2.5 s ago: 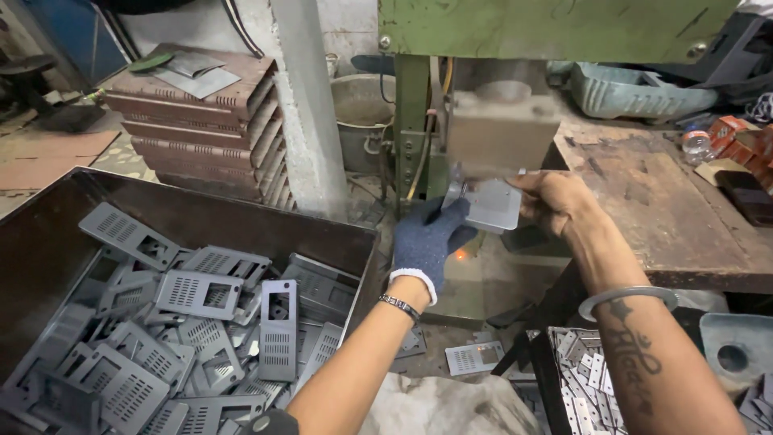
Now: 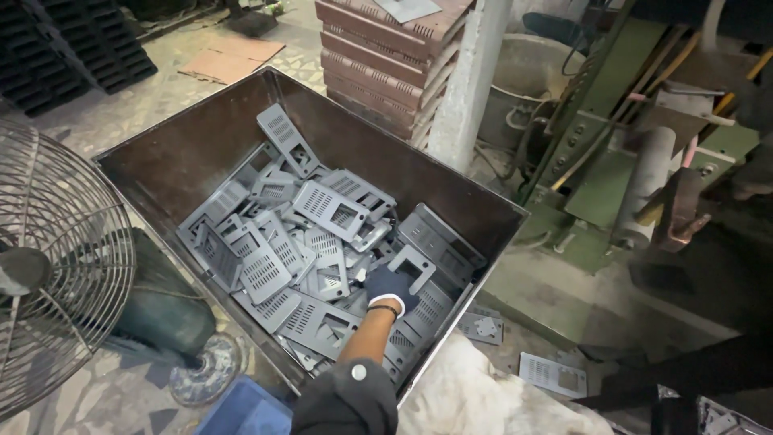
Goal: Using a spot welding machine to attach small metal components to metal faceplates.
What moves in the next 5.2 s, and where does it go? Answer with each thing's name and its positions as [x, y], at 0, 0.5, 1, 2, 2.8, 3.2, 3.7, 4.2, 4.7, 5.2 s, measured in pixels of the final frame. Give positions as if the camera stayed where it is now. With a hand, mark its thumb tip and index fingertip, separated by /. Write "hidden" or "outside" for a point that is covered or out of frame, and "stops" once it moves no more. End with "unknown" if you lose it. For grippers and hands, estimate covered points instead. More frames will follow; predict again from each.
grey vented metal faceplate: [399, 280] [414, 235] [460, 242] [707, 375] [703, 293] [693, 288] [711, 279] [728, 264] [742, 197] [715, 195]
small metal hinge: hidden hidden hidden [679, 325] [699, 312] [671, 311] [684, 300] [695, 288] [712, 220] hidden
left hand: [418, 300]/[404, 282] [383, 207]/[408, 209] [434, 200]/[470, 212] [682, 380]/[637, 298] [668, 373]/[661, 353] [621, 296]/[624, 286] [629, 287]/[632, 277] [641, 274]/[640, 261] [662, 199]/[655, 196] [663, 190]/[657, 184]

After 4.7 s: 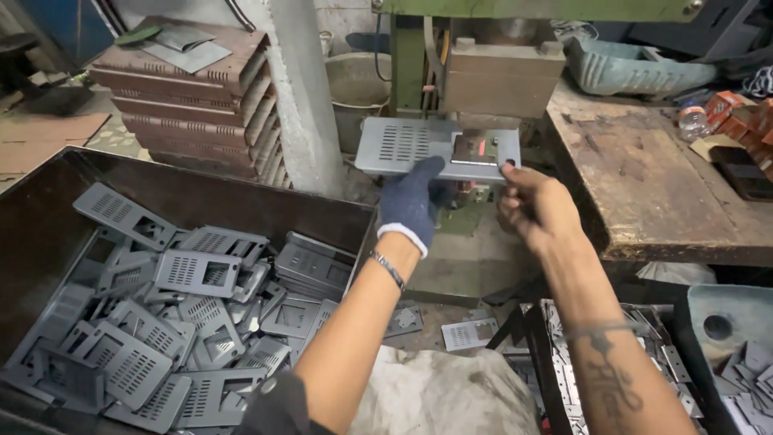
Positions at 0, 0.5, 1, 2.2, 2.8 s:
left hand: [436, 161]/[435, 159] [435, 154]/[434, 150] [422, 162]/[411, 154] [410, 154]/[409, 156] [413, 152]/[411, 153]

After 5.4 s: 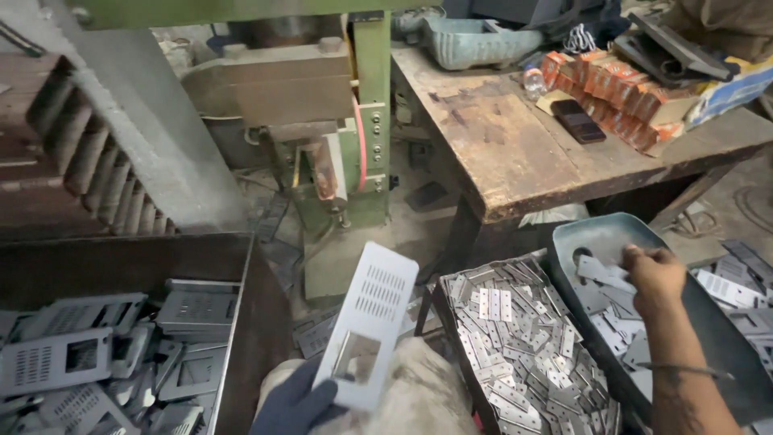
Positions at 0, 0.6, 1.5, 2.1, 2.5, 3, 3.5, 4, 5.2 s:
grey vented metal faceplate: [368, 324] [314, 279] [316, 285] stops
small metal hinge: [342, 355] [295, 308] [288, 311] stops
small grey metal door plate: [604, 273] [324, 303] [314, 315] stops
left hand: [324, 414]/[333, 386] [282, 334]/[298, 321] [280, 339]/[293, 326] stops
right hand: [620, 249]/[626, 251] [335, 305]/[336, 283] [335, 290]/[342, 275] [333, 288]/[339, 273] [332, 289]/[336, 274] [325, 295]/[332, 273] [327, 295]/[332, 272] stops

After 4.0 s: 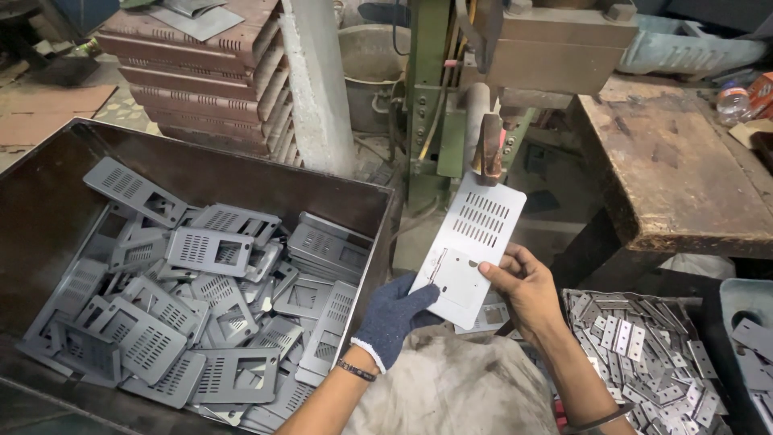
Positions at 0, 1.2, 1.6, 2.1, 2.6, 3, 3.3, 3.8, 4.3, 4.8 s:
grey vented metal faceplate: [469, 249] [470, 252] [467, 253] [468, 254] [468, 254] [477, 259] [502, 254] [510, 253] [514, 244] [539, 175]
small metal hinge: [436, 266] [437, 266] [436, 267] [436, 267] [436, 268] [446, 269] [468, 264] [473, 263] [476, 254] [500, 178]
small grey metal door plate: [460, 279] [461, 280] [460, 281] [461, 282] [460, 282] [470, 283] [494, 278] [499, 278] [502, 269] [526, 196]
left hand: [432, 288]/[440, 281] [433, 290]/[440, 284] [432, 290]/[441, 284] [433, 291]/[440, 283] [432, 293]/[439, 285] [440, 292]/[447, 283] [460, 286]/[467, 277] [466, 285]/[473, 275] [469, 276]/[477, 268] [493, 204]/[497, 195]
right hand: [484, 266]/[489, 248] [486, 269]/[492, 249] [485, 269]/[490, 250] [485, 270]/[492, 250] [485, 272]/[492, 252] [493, 273]/[500, 256] [519, 272]/[525, 256] [526, 270]/[534, 255] [530, 263]/[537, 249] [562, 186]/[570, 173]

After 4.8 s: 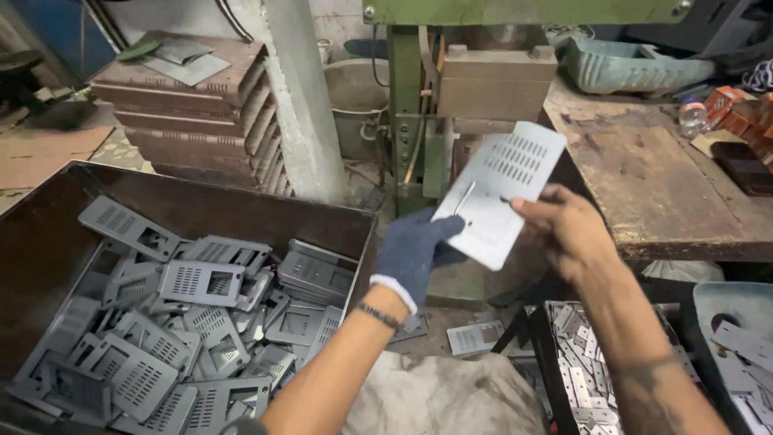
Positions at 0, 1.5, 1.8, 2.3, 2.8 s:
grey vented metal faceplate: [498, 193] [482, 179] [481, 182] [485, 164] [480, 179]
small metal hinge: [464, 198] [450, 172] [451, 173] [454, 162] [453, 170]
small grey metal door plate: [488, 213] [481, 179] stops
left hand: [456, 222]/[462, 214] [454, 182]/[452, 180] [454, 188]/[453, 181] [449, 186]/[446, 176] [450, 184]/[445, 176]
right hand: [519, 202]/[527, 190] [509, 161]/[508, 162] [509, 161]/[510, 165] [512, 155]/[516, 150] [513, 155]/[521, 153]

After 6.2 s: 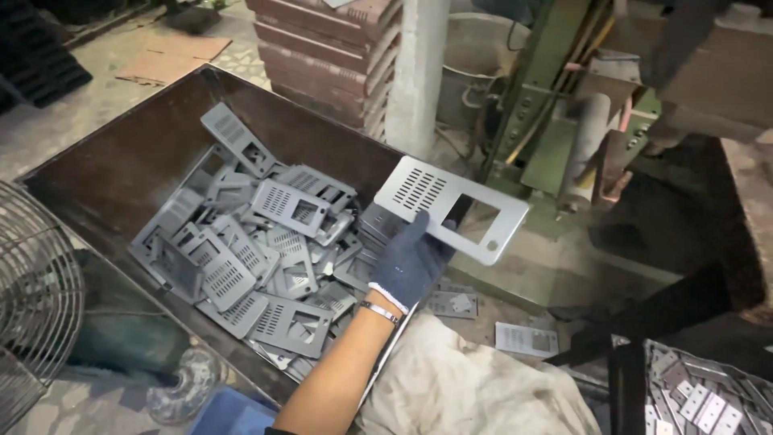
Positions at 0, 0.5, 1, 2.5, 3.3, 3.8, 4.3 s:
grey vented metal faceplate: [451, 209] [534, 229] [557, 253] [539, 240] [538, 240] [549, 230] [597, 150]
small metal hinge: hidden hidden [653, 303] [562, 275] [564, 274] [579, 263] [634, 179]
left hand: [422, 213]/[433, 201] [514, 250]/[525, 229] [544, 277]/[551, 254] [525, 269]/[528, 247] [523, 273]/[525, 253] [536, 263]/[539, 243] [591, 176]/[588, 161]

